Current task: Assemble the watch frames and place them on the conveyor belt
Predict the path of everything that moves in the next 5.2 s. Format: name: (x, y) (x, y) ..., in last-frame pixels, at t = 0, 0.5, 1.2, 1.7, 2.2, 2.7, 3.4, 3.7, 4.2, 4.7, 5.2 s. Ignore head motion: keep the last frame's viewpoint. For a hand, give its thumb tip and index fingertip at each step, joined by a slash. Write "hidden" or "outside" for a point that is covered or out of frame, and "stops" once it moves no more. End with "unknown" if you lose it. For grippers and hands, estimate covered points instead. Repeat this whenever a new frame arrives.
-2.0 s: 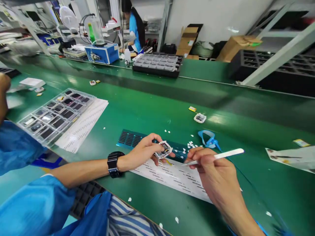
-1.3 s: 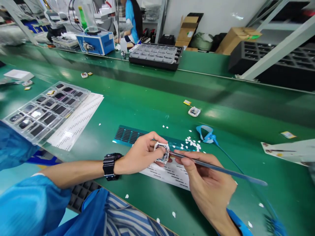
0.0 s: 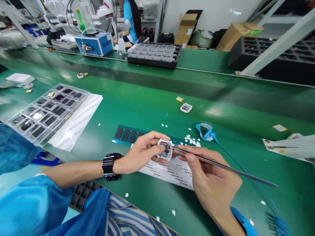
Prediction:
white watch frame with battery: (165, 149) (161, 151) (161, 151) (160, 151) (159, 149) (158, 147) (149, 130) (150, 131) (150, 131) (152, 132) (162, 145)
metal tweezers: (221, 166) (216, 186) (214, 184) (209, 186) (212, 187) (215, 177) (181, 143) (177, 141) (177, 141) (196, 140) (202, 155)
left hand: (170, 147)/(169, 140) (167, 152)/(163, 146) (165, 152)/(161, 147) (166, 151)/(159, 147) (167, 152)/(158, 145) (171, 147)/(158, 140) (153, 134)/(150, 123) (152, 132)/(151, 124) (152, 132)/(151, 124) (155, 129)/(156, 125) (167, 141)/(169, 139)
right hand: (183, 151)/(183, 148) (174, 159)/(173, 158) (173, 158)/(174, 157) (172, 161)/(170, 160) (173, 162)/(171, 161) (175, 162)/(175, 161) (162, 145)/(164, 145) (158, 142)/(160, 143) (157, 142)/(158, 144) (173, 140)/(174, 142) (171, 151)/(170, 154)

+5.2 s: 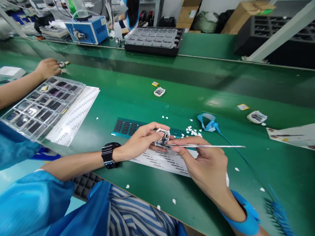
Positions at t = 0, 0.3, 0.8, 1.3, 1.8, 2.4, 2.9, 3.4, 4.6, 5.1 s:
metal tweezers: (204, 146) (201, 148) (198, 147) (208, 146) (206, 151) (210, 148) (196, 136) (194, 136) (208, 133) (211, 145)
left hand: (168, 133)/(170, 131) (168, 136)/(170, 132) (165, 145)/(170, 130) (165, 144)/(169, 128) (163, 146)/(170, 129) (168, 148)/(170, 130) (166, 145)/(164, 129) (167, 146)/(165, 131) (164, 145)/(162, 128) (173, 149)/(162, 133)
right hand: (172, 143)/(171, 146) (170, 144)/(169, 146) (168, 144)/(167, 143) (174, 144)/(173, 143) (173, 146)/(171, 146) (175, 145)/(174, 145) (176, 143)/(179, 144) (172, 146)/(176, 146) (183, 132)/(188, 134) (178, 138)/(184, 142)

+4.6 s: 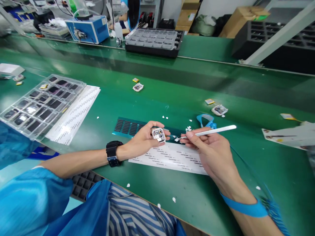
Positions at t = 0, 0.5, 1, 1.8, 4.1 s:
white watch frame with battery: (158, 135) (164, 136) (163, 136) (163, 136) (129, 77)
white watch frame with battery: (138, 87) (138, 87) (138, 87) (138, 87) (147, 123)
metal tweezers: (208, 132) (211, 145) (209, 144) (211, 147) hidden
left hand: (165, 144)/(163, 128) (173, 148)/(163, 132) (173, 149)/(163, 132) (175, 148)/(162, 133) (159, 124)/(150, 108)
right hand: (184, 132)/(188, 134) (179, 137)/(185, 141) (179, 137)/(184, 142) (175, 136)/(180, 141) unknown

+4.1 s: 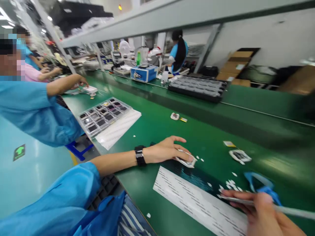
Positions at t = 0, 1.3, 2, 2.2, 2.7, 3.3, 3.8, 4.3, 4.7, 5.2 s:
white watch frame with battery: (186, 159) (201, 186) (196, 189) (197, 189) (197, 189) (199, 191) (197, 188) (197, 187) (196, 176) (203, 180)
metal tweezers: hidden (234, 207) (221, 209) (221, 210) (212, 196) (217, 193) (216, 206) (224, 204) (234, 196) (229, 209)
left hand: (197, 164)/(186, 144) (213, 203)/(204, 179) (195, 196)/(202, 179) (194, 198)/(203, 180) (191, 195)/(203, 179) (190, 195)/(204, 181) (187, 191)/(204, 178) (189, 192)/(202, 177) (196, 179)/(198, 174) (205, 189)/(205, 184)

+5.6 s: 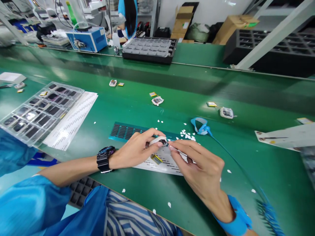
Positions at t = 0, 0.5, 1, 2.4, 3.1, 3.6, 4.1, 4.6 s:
white watch frame with battery: (158, 142) (157, 142) (157, 149) (157, 150) (157, 154) (161, 144) (159, 139) (154, 136)
white watch frame with battery: (157, 100) (157, 100) (157, 100) (157, 100) (157, 100) (157, 100) (133, 96) (135, 113)
metal tweezers: (181, 154) (177, 154) (174, 157) (182, 145) (178, 157) hidden hidden hidden
left hand: (161, 145)/(163, 139) (158, 142)/(164, 139) (162, 151)/(163, 147) (163, 152)/(162, 149) (164, 149)/(162, 149) (165, 150)/(168, 140) (164, 141)/(161, 137) (160, 133)/(160, 130)
right hand: (174, 147)/(166, 146) (172, 148)/(165, 147) (171, 151)/(163, 149) (165, 150)/(163, 148) (167, 151)/(161, 153) (170, 132)/(170, 136) (134, 97)/(140, 92) (138, 114)/(138, 106)

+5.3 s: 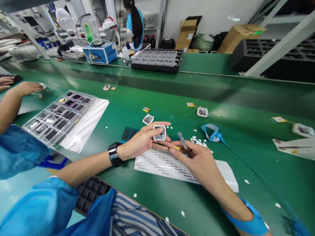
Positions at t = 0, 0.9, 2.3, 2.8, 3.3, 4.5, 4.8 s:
white watch frame with battery: (159, 133) (164, 144) (163, 144) (165, 143) (166, 145) (165, 143) (154, 131)
metal tweezers: (183, 142) (198, 146) (198, 139) (210, 151) (210, 151) (221, 162) (227, 145)
left hand: (165, 128)/(171, 125) (167, 161)/(168, 144) (169, 161)/(170, 141) (175, 160)/(172, 137) (176, 163)/(174, 139) (174, 152)/(171, 137) (164, 138)/(157, 125)
right hand: (168, 147)/(168, 146) (181, 151)/(182, 152) (183, 144)/(186, 146) (181, 145)/(188, 148) (179, 146)/(186, 149) (188, 150)/(191, 152) (195, 137)/(200, 138)

